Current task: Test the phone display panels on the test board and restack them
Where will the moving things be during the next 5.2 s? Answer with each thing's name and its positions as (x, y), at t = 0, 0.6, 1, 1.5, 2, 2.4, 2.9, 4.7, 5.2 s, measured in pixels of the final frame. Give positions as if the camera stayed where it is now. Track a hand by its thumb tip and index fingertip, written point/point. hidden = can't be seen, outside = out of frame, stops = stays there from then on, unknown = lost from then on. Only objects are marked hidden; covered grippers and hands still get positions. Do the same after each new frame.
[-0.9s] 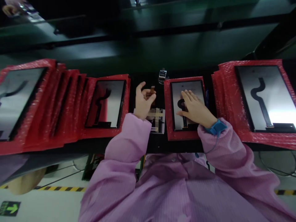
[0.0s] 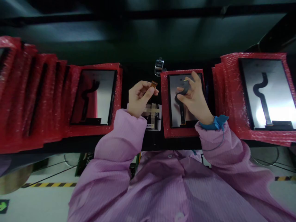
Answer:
display panel with black flex cable: (185, 101) (185, 101) (185, 101) (185, 101) (185, 101) (185, 101) (186, 101) (159, 98) (154, 99)
orange test ribbon cable: (153, 88) (160, 101) (161, 103) (161, 103) (161, 103) (161, 102) (153, 92) hidden hidden
left hand: (154, 86)/(153, 88) (162, 101)/(162, 106) (162, 104)/(161, 108) (162, 104)/(160, 108) (165, 104)/(161, 108) (164, 104)/(162, 107) (151, 123)/(153, 118) (149, 102)/(164, 98) unknown
right hand: (176, 92)/(183, 73) (171, 101)/(174, 108) (170, 102)/(173, 108) (169, 103)/(170, 108) (168, 104)/(170, 108) (166, 105)/(167, 109) (192, 105)/(194, 94) (157, 130)/(161, 108) (170, 119)/(171, 104)

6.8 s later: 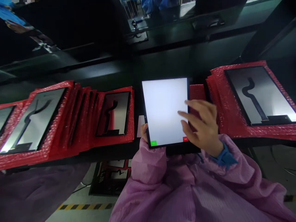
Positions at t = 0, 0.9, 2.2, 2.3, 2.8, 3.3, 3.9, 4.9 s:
display panel with black flex cable: hidden (163, 111) (163, 110) (163, 110) (164, 108) (160, 108) (160, 108) (184, 111)
clear protective film: hidden (164, 104) (159, 102) (158, 102) (168, 95) (180, 111) (165, 106) hidden
right hand: (182, 120)/(176, 114) (175, 107)/(184, 116) (152, 72)/(161, 80) (155, 67)/(162, 76) (167, 82)/(166, 75) (187, 85)/(187, 90) (173, 81)/(170, 77) (176, 79)/(180, 79)

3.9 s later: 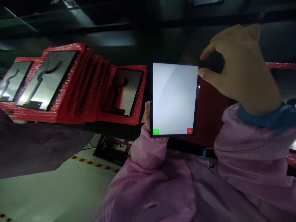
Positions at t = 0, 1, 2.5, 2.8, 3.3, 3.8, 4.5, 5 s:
display panel with black flex cable: (174, 99) (200, 110) (208, 112) (204, 112) (203, 114) stops
red bubble-wrap sleeve: (208, 111) (208, 111) (208, 111) (208, 111) (208, 111) (208, 111) (208, 111) (203, 116)
orange test ribbon cable: hidden (176, 99) (176, 99) (176, 99) (183, 104) (181, 105) (165, 87) (172, 90)
left hand: (147, 101)/(168, 95) (168, 124)/(171, 118) (177, 134)/(181, 120) (180, 136)/(183, 125) (182, 101)/(185, 97) (180, 105)/(179, 110) (159, 88)/(165, 86) (194, 134)/(199, 118)
right hand: (201, 69)/(199, 62) (204, 67)/(210, 68) (231, 90)/(229, 85) (223, 96)/(221, 93) (183, 108)/(183, 110) (184, 109)/(184, 110) (197, 91)/(193, 98) (218, 82)/(214, 81)

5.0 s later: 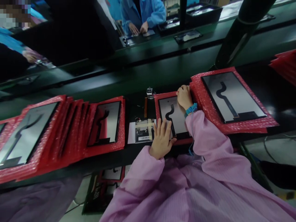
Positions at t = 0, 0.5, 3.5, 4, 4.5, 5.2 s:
display panel with black flex cable: (175, 118) (172, 115) (105, 124) stops
red bubble-wrap sleeve: (174, 119) (173, 113) (106, 125) stops
display panel with black flex cable: (231, 96) (231, 96) (172, 113) (175, 116) stops
red bubble-wrap sleeve: (230, 99) (230, 99) (172, 115) (174, 117) stops
left hand: (175, 137)/(172, 121) (164, 130)/(145, 117) (161, 127)/(157, 124) (147, 122)/(148, 119) (148, 113)/(145, 106) (145, 107)/(148, 109)
right hand: (178, 92)/(176, 92) (183, 81)/(183, 83) unknown

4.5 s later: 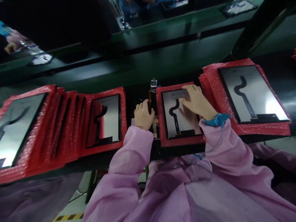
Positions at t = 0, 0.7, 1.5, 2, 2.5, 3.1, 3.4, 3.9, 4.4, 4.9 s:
orange test ribbon cable: (150, 100) (150, 102) (154, 107) (154, 111) (155, 112) (155, 113) (156, 113) (157, 113) (151, 106) (151, 106)
left hand: (152, 109)/(149, 101) (151, 102)/(153, 104) (156, 107)/(159, 106) (156, 111)/(156, 116) (157, 114)/(156, 117) (157, 115)/(156, 119) (159, 114)/(156, 118) (160, 114)/(158, 117) (150, 129)/(150, 125) (163, 138)/(162, 130)
right hand: (181, 102)/(181, 90) (175, 121)/(171, 100) (168, 107)/(167, 101) (162, 107)/(162, 116) (163, 113)/(166, 116) (162, 113)/(165, 117) (161, 113)/(165, 116) (160, 113)/(164, 117) (165, 105)/(163, 107) (168, 103)/(166, 102)

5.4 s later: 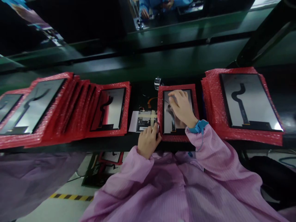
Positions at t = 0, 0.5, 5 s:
left hand: (157, 132)/(156, 123) (166, 133)/(168, 125) unknown
right hand: (171, 98)/(168, 97) (185, 118)/(190, 111) (155, 107)/(163, 115)

